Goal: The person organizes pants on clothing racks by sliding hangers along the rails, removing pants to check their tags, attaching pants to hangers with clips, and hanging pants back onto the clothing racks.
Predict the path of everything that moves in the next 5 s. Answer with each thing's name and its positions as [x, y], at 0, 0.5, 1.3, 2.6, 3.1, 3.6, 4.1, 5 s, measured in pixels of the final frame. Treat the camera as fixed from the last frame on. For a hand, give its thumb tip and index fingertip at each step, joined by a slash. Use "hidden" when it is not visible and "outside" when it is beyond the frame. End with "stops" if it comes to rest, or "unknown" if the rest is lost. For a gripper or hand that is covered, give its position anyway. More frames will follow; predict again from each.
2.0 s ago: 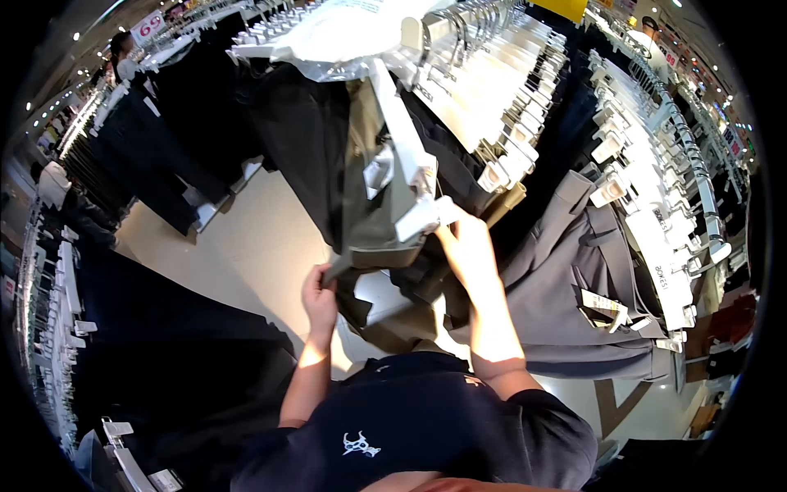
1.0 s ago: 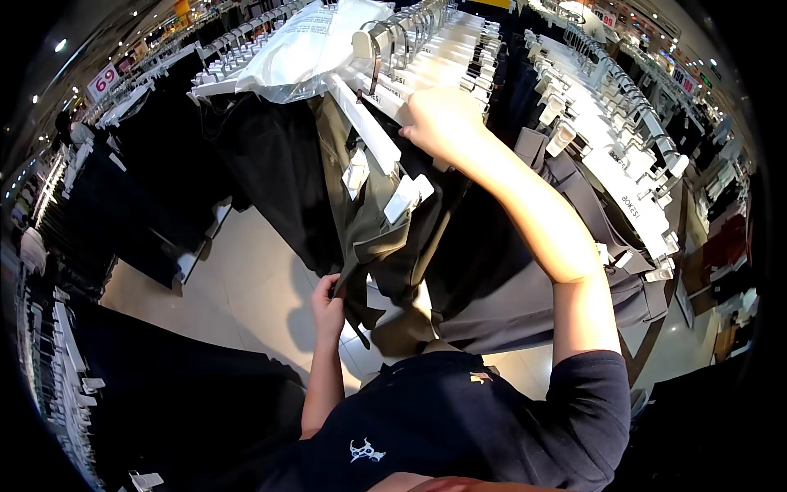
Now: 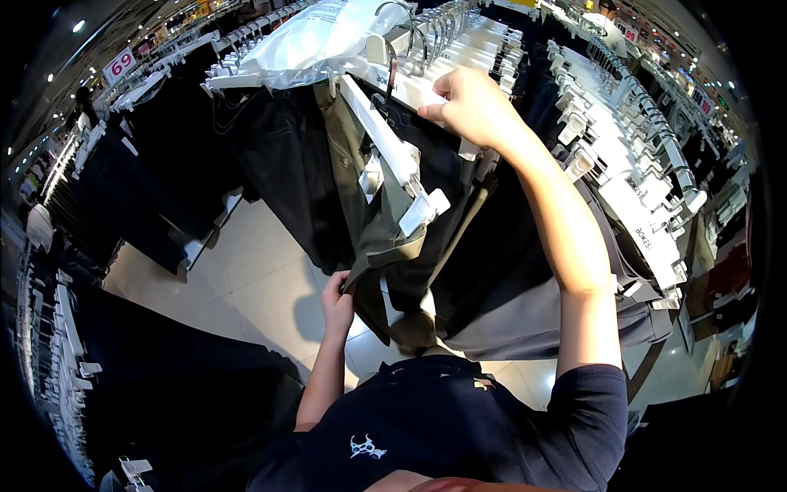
olive green pants on white clip hanger: [375, 212] [399, 223] [395, 212] [406, 213] [325, 181] stops
black pants on white clip hanger: [440, 178] [454, 176] [464, 234] [510, 308] [459, 376] [364, 368] [276, 307] [240, 177]
left hand: [354, 283]/[356, 276] [384, 234]/[384, 223] [350, 112]/[358, 85] [363, 119]/[359, 74] [346, 138]/[357, 124] [325, 348]/[309, 308] [234, 266]/[219, 261] [195, 142]/[180, 134]
right hand: [426, 115]/[442, 102] [426, 123]/[441, 114] [444, 150]/[459, 133] [579, 342]/[594, 329] [560, 409]/[557, 392] [445, 372]/[442, 354] [319, 251]/[319, 250] [268, 235]/[274, 213]

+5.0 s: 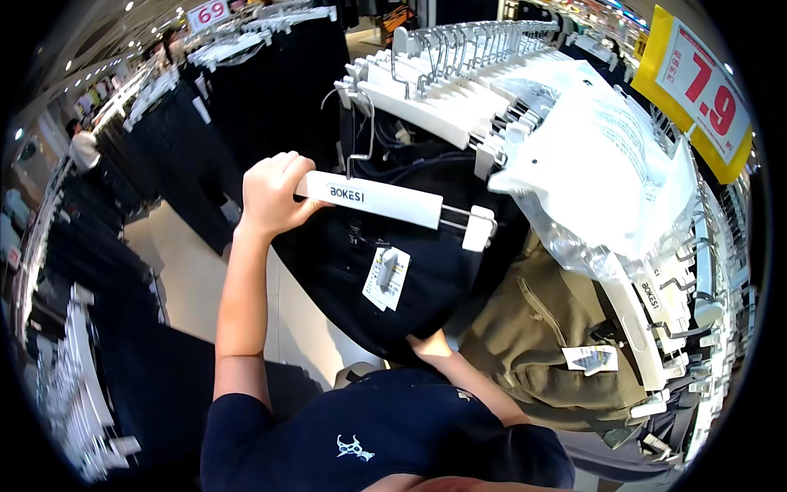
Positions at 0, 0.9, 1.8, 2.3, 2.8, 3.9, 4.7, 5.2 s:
olive green pants on white clip hanger: [551, 338] [551, 338] [551, 338] [551, 338] [551, 338] [551, 338] [550, 356] [538, 362]
black pants on white clip hanger: [387, 264] [378, 207] [416, 213] [416, 219] [411, 219] [421, 220] stops
left hand: [332, 196]/[308, 173] [374, 118]/[360, 96] [388, 254]/[389, 244] [368, 249]/[374, 262] [336, 263]/[338, 269] [354, 270]/[351, 277] [499, 329]/[502, 327] [501, 297]/[486, 309]
right hand: [396, 335]/[406, 304] [385, 267]/[392, 266] [411, 293]/[417, 290] [413, 298]/[410, 302] [427, 307]/[426, 323] [409, 288]/[414, 289] [401, 448]/[407, 443] [433, 443]/[434, 435]

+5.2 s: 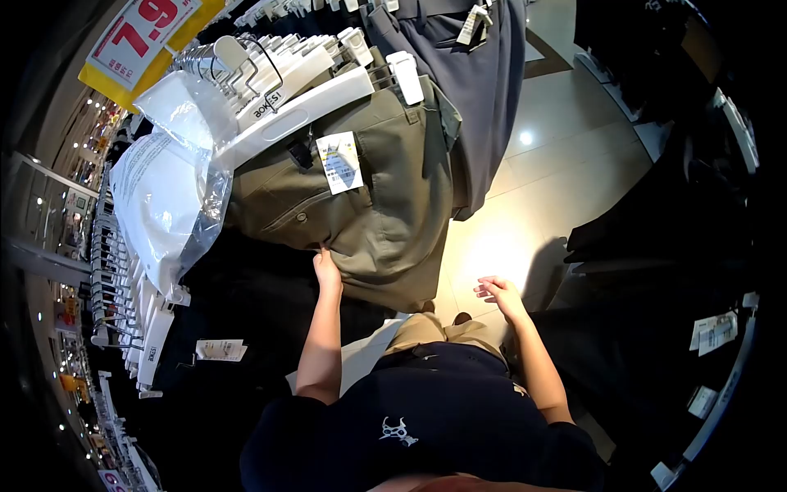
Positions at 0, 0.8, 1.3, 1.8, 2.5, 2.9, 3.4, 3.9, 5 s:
olive green pants on white clip hanger: [359, 207] [381, 190] [367, 241] [345, 259] [372, 163] [380, 153] [409, 131] [410, 136] [397, 136]
left hand: [319, 243]/[333, 256] [405, 249]/[393, 235] [365, 240]/[348, 246] [388, 275]/[379, 271] [457, 201]/[430, 182] [460, 197]/[431, 183] [399, 104]/[389, 72] [404, 68]/[392, 41] [399, 38]/[380, 39]
right hand: [485, 282]/[478, 281] [382, 248]/[382, 230] [436, 155]/[427, 148] [394, 134]/[387, 135] [410, 94]/[407, 96] [417, 77]/[402, 61] [454, 122]/[384, 91] [445, 124]/[417, 109] [403, 88]/[403, 84]

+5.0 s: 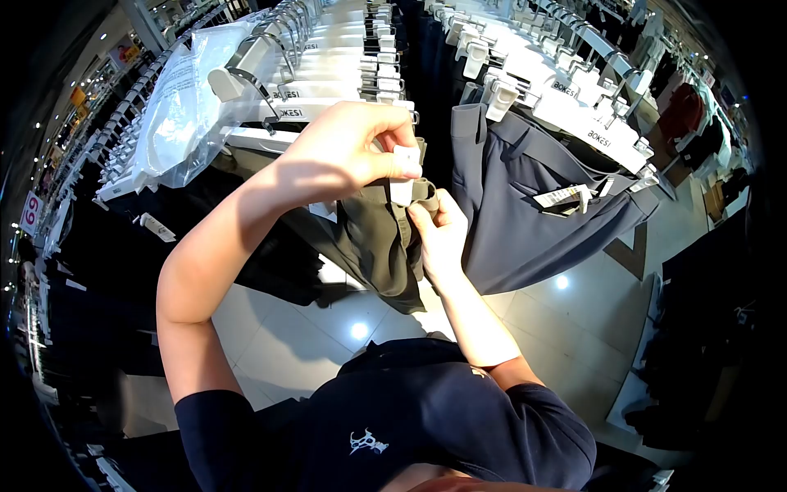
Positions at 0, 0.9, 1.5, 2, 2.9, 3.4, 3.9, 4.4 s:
olive green pants on white clip hanger: [369, 231] [367, 236] [370, 247] [325, 254] stops
gray pants on white clip hanger: [541, 203] [541, 203] [541, 203] [541, 203] [569, 210] [703, 187] [685, 185] [702, 183]
left hand: [412, 173]/[401, 154] [416, 171]/[404, 153] [379, 189]/[380, 124] [388, 304]/[392, 297] [452, 209]/[448, 200] [593, 217]/[604, 203] [606, 223]/[604, 219] [622, 209]/[609, 217]
right hand: [406, 204]/[411, 199] [416, 198]/[417, 191] [402, 223]/[428, 182] [478, 297]/[477, 294] [578, 251]/[589, 244] [625, 233]/[639, 221] [608, 241]/[627, 213] [629, 223]/[632, 189]

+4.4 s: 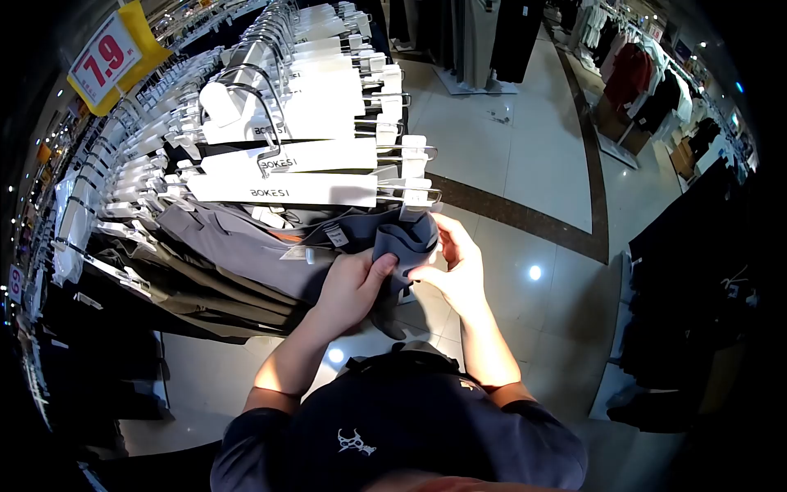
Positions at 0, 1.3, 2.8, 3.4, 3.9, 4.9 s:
gray pants on white clip hanger: [301, 258] [255, 260] [349, 310] [373, 297] [354, 309] [343, 331]
left hand: [393, 256]/[392, 263] [426, 235]/[433, 195] [455, 215]/[432, 203] [456, 204]/[431, 185] [452, 223]/[433, 200] [441, 240]/[426, 214]
right hand: [402, 276]/[424, 217] [400, 241]/[409, 209] [435, 241]/[451, 224] [445, 225]/[458, 213] [444, 241]/[459, 226] [442, 245]/[458, 229]

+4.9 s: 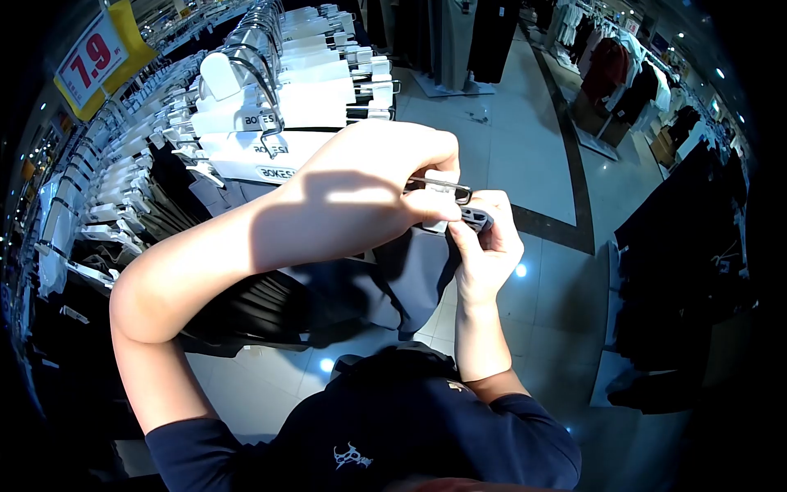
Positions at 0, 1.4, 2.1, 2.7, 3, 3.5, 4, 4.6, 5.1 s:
gray pants on white clip hanger: [375, 277] [288, 254] [325, 245] [414, 239] stops
bunch of black pants on white hangers: hidden hidden [370, 194] [370, 194] [346, 226] [345, 217] [359, 219] [344, 250] [346, 261]
slate blue pants on white clip hanger: hidden hidden hidden hidden hidden [354, 159] [346, 134] [350, 121] [354, 94]
left hand: [448, 208]/[430, 183] [281, 277]/[285, 276] [421, 316]/[419, 294] [377, 206]/[367, 223] [343, 238]/[331, 248] [363, 241]/[345, 248] [404, 194]/[405, 196] [365, 209]/[358, 221] [375, 224]/[360, 219]
right hand: [443, 222]/[458, 204] [377, 277]/[377, 273] [394, 300]/[395, 286] [592, 232]/[588, 232] [563, 216]/[558, 215] [427, 157]/[420, 157] [356, 160]/[364, 163] [375, 131]/[385, 131] [369, 131]/[360, 123]

